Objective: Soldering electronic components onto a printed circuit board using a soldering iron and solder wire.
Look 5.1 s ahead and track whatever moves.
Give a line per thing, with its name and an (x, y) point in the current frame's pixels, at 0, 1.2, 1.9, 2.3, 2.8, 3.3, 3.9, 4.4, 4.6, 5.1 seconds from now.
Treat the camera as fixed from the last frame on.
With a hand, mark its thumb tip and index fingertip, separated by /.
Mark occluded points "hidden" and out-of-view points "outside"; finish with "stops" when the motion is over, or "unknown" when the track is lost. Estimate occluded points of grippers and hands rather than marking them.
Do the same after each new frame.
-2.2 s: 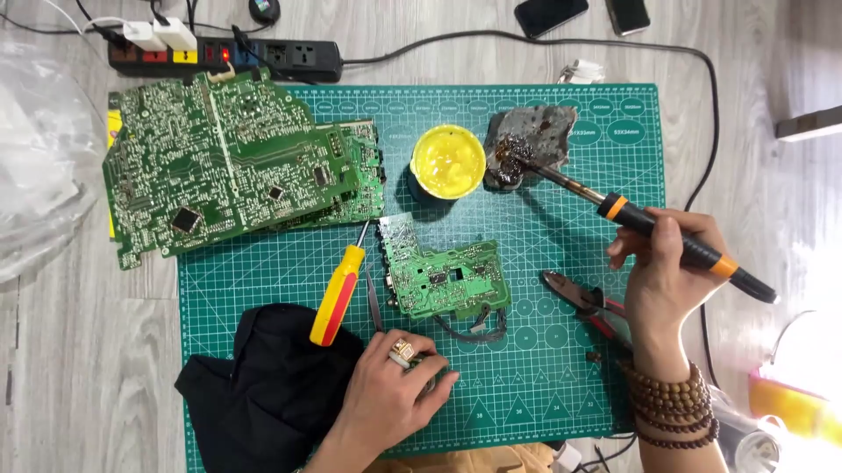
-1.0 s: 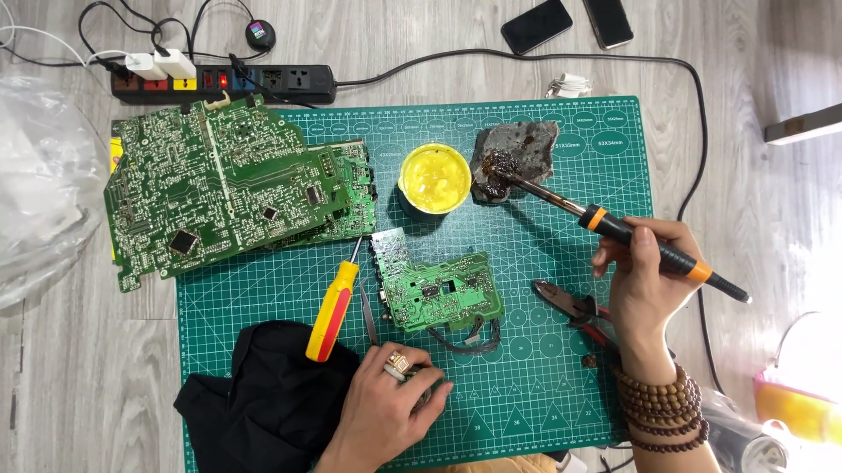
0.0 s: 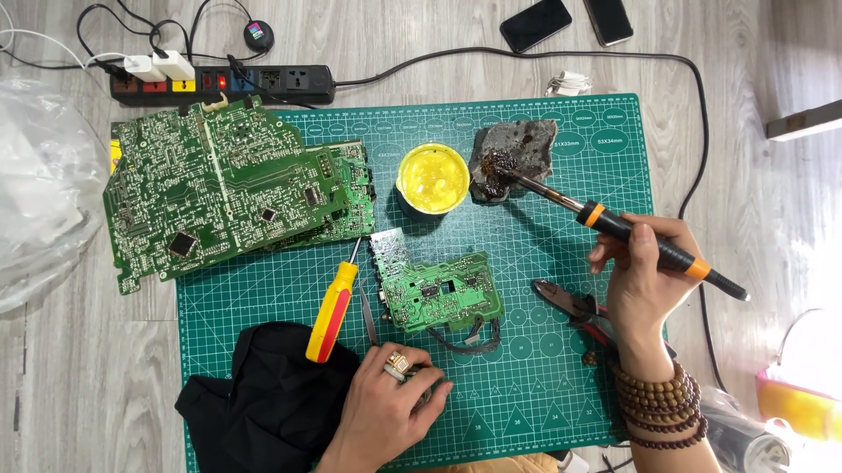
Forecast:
black and orange soldering iron: (606, 223) (615, 225) (635, 227) (668, 198) (672, 201) (669, 194) (676, 201) (672, 199) (675, 200) (682, 189)
thin silver solder wire: (413, 376) (419, 394) (416, 376) stops
right hand: (641, 225)/(630, 222) (650, 226)/(639, 225) (669, 233)/(658, 228) (713, 202)/(696, 200) (713, 202)/(697, 200) (707, 201)/(692, 192) (713, 209)/(704, 195) (706, 212)/(689, 192) (710, 213)/(694, 191) (726, 184)/(695, 186)

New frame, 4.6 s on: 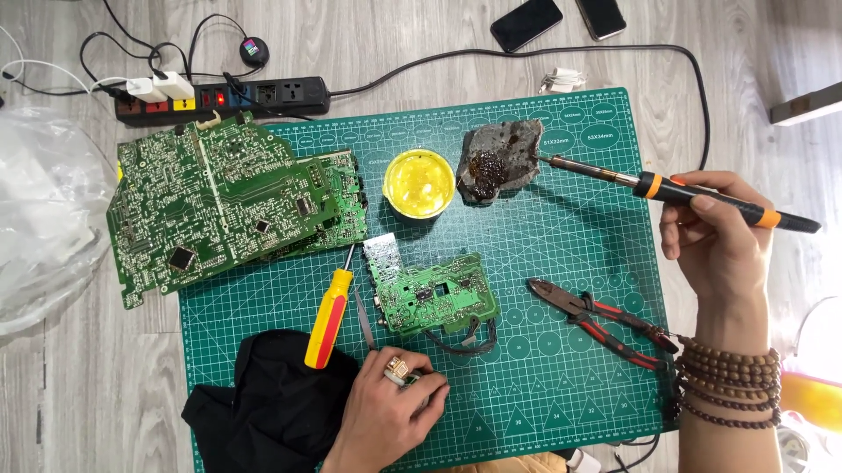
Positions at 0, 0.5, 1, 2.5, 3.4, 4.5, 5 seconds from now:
black and orange soldering iron: (664, 191) (670, 179) (671, 165) (657, 152) (670, 157) (663, 155) (682, 163)
right hand: (701, 202)/(683, 180) (714, 172)/(683, 175) (725, 144)/(710, 172) (693, 136)/(677, 140) (715, 135)/(702, 149) (706, 131)/(692, 153) (724, 146)/(713, 161)

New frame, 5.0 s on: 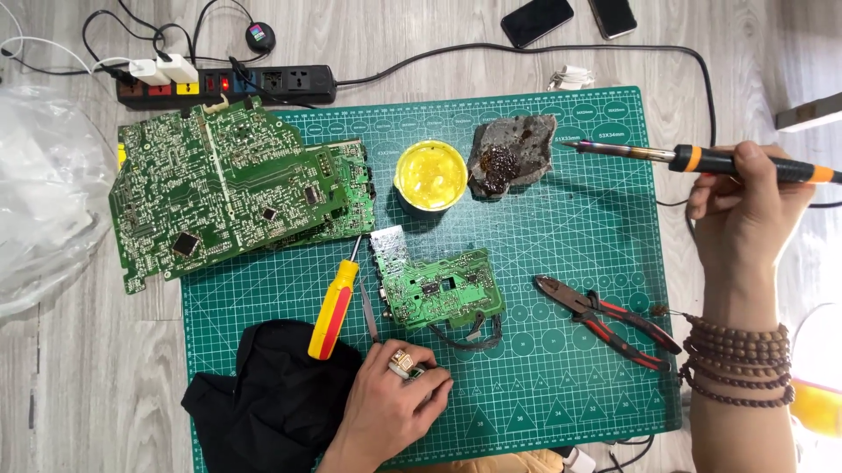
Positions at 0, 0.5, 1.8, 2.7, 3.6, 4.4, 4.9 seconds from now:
black and orange soldering iron: (701, 160) (690, 159) (677, 172) (701, 189) (612, 334) (587, 350) (579, 360)
thin silver solder wire: (416, 373) (416, 371) (415, 375) (415, 381) (427, 359) (441, 322) (441, 324)
left hand: (446, 386)/(447, 377) (446, 385)/(448, 377) (446, 388)/(447, 380) (449, 397)/(444, 379) (421, 372)/(418, 363) (427, 342)/(426, 331) (425, 338)/(428, 327)
right hand: (746, 145)/(733, 159) (729, 149)/(716, 153) (717, 156)/(701, 161) (749, 188)/(724, 182) (646, 331)/(622, 320) (618, 349)/(593, 339) (611, 364)/(588, 350)

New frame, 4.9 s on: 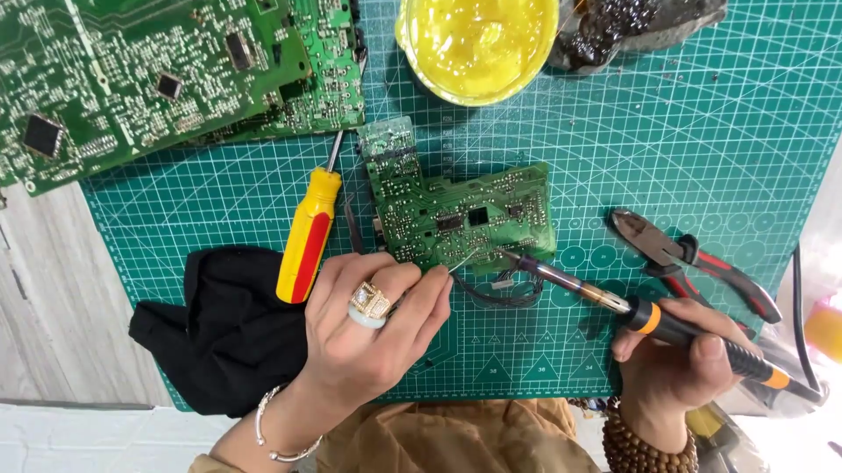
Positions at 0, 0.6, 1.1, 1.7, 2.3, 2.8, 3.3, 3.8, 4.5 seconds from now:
right hand: (709, 340)/(675, 308) (694, 337)/(662, 305) (694, 338)/(662, 305) (691, 335)/(682, 315) (691, 335)/(683, 315) (692, 336)/(683, 316) (692, 338)/(688, 316) (690, 336)/(682, 315) (696, 331)/(686, 314)

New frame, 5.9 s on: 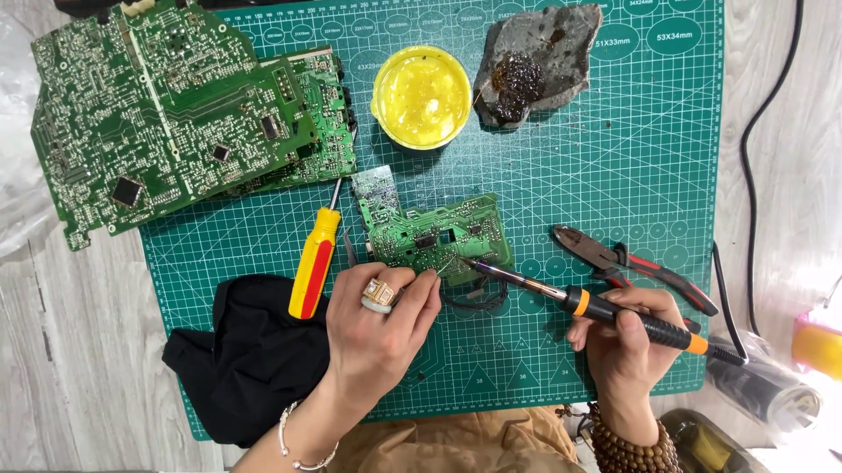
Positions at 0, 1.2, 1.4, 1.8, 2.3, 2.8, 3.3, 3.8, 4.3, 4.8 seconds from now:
thin silver solder wire: (447, 265) (463, 299) (464, 318) (452, 321) (445, 322) stops
left hand: (431, 279)/(432, 272) (444, 305)/(443, 302) (444, 326)/(443, 330) (434, 330)/(432, 329) (426, 329)/(424, 328) stops
right hand: (626, 314)/(619, 300) (644, 308)/(628, 297) (636, 312)/(623, 298) (628, 318)/(619, 302) (624, 319)/(622, 304) (626, 319)/(626, 306) stops

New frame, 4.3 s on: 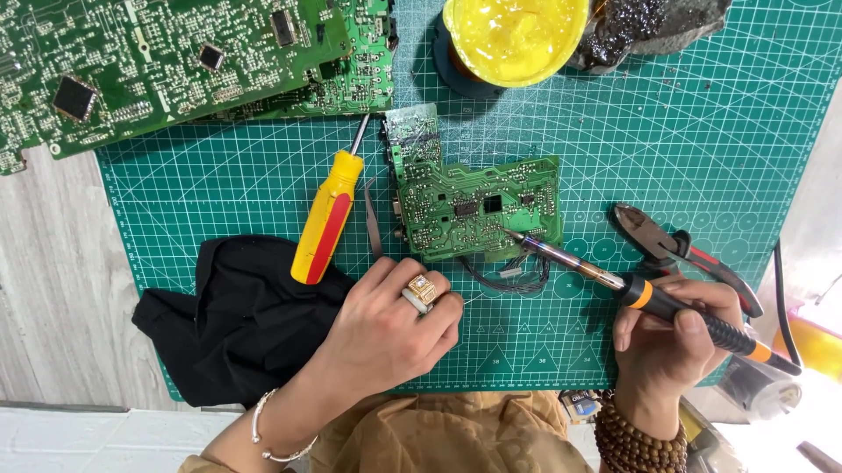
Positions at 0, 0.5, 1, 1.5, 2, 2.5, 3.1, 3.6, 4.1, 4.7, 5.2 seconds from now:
black and orange soldering iron: (647, 297) (647, 298) (648, 299) (648, 299) (647, 298) (650, 297) (649, 297) (668, 302) (678, 305) (655, 303) (645, 309)
thin silver solder wire: (474, 298) (473, 298) (473, 298) (472, 297) (473, 297) (473, 295) (473, 294) (474, 295) (475, 295) (477, 301) (451, 304)
right hand: (690, 316)/(684, 297) (689, 316)/(683, 298) (689, 315)/(682, 299) (690, 316)/(683, 299) (689, 314)/(683, 296) (690, 314)/(686, 297) (690, 312)/(685, 296) (722, 316)/(700, 305) (741, 315)/(702, 314) (712, 311)/(685, 302) (702, 322)/(677, 310)

